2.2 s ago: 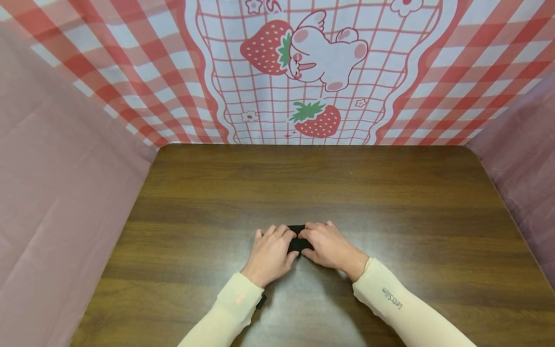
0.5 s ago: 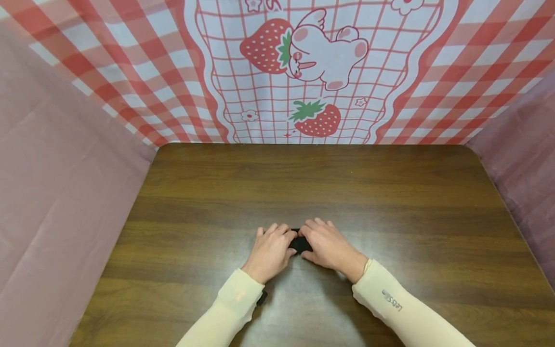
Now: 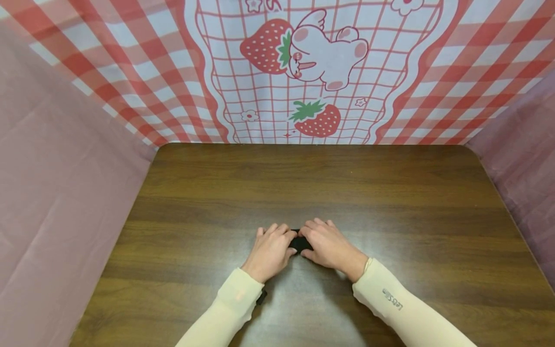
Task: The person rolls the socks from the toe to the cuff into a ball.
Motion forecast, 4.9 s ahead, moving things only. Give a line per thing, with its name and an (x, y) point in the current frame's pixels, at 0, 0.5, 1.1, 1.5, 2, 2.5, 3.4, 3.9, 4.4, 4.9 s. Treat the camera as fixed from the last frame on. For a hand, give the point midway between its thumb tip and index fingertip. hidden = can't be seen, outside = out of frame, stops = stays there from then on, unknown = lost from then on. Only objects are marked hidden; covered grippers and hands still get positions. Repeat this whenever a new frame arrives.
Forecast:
black socks: (298, 243) (298, 243) (299, 244) (299, 245) (298, 244) (296, 244) (295, 242) (302, 231) (309, 218) (311, 223)
left hand: (302, 242) (302, 242) (302, 244) (301, 244) (300, 243) (300, 242) (302, 241) (307, 224) (300, 213) (300, 222)
right hand: (306, 246) (306, 245) (306, 244) (306, 245) (306, 246) (304, 247) (303, 246) (311, 236) (316, 213) (316, 222)

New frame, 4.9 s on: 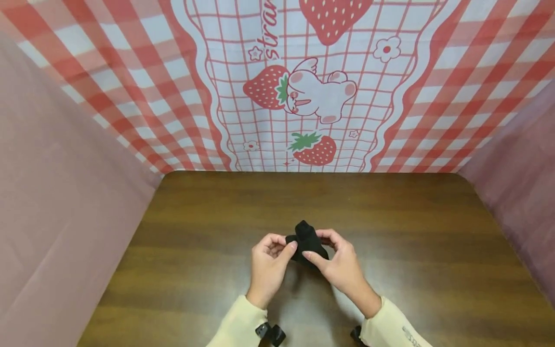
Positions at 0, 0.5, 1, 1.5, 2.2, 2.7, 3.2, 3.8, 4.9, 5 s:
black socks: (308, 245) (301, 256) (300, 260) (302, 261) (308, 248) (300, 260) (301, 257) (306, 252) stops
left hand: (297, 243) (293, 240) (292, 238) (304, 246) (310, 247) (294, 232) (305, 238) (303, 244) (313, 249) (313, 249)
right hand: (313, 243) (310, 253) (314, 260) (312, 263) (319, 244) (312, 259) (312, 256) (319, 253) (319, 240) (318, 242)

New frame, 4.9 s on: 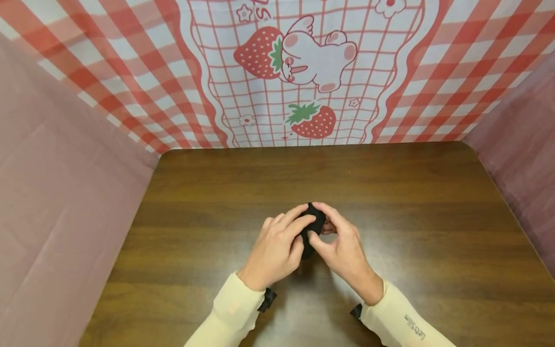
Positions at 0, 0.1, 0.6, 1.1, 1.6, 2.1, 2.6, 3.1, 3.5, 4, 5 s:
black socks: (310, 228) (309, 228) (314, 221) (316, 217) (319, 215) (329, 211) (328, 208) (324, 212) (323, 212) (321, 212) (312, 225)
left hand: (312, 225) (312, 225) (311, 223) (308, 226) (309, 227) (319, 228) (323, 229) (321, 234) (321, 235) (319, 233) (306, 221)
right hand: (318, 216) (317, 218) (326, 212) (335, 208) (340, 207) (350, 203) (349, 199) (343, 202) (342, 203) (341, 204) (320, 211)

